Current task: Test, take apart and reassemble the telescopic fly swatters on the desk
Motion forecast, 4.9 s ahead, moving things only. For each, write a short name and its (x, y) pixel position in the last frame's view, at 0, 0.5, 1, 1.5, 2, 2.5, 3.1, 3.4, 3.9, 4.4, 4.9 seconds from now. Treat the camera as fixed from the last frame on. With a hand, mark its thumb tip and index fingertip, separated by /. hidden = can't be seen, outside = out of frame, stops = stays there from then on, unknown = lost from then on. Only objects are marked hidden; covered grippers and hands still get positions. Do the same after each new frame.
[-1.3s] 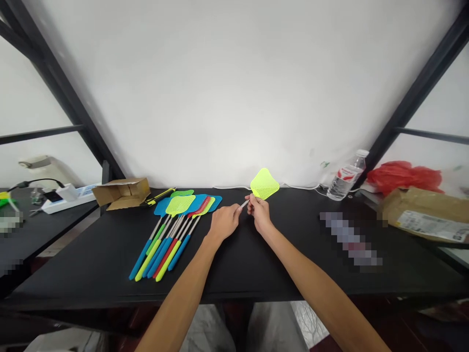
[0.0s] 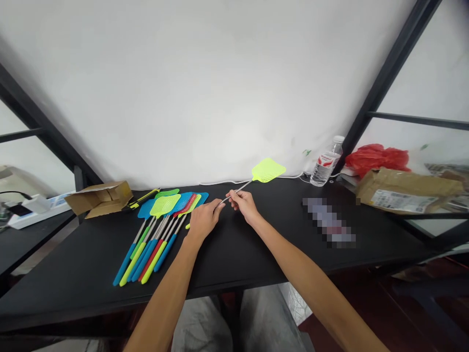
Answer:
neon yellow-green telescopic fly swatter: (241, 188) (241, 187) (242, 190) (245, 190) (249, 190) (245, 188) (253, 182) (260, 185) (257, 183) (262, 184) (263, 183)
right hand: (230, 191)/(226, 197) (239, 183)/(234, 191) (247, 179)/(242, 187) (257, 175)/(251, 184) (265, 173)/(259, 181) (226, 195)/(223, 202) (246, 181)/(243, 189) (261, 176)/(257, 184) (232, 192)/(230, 199) (254, 180)/(250, 188) (255, 180)/(251, 190)

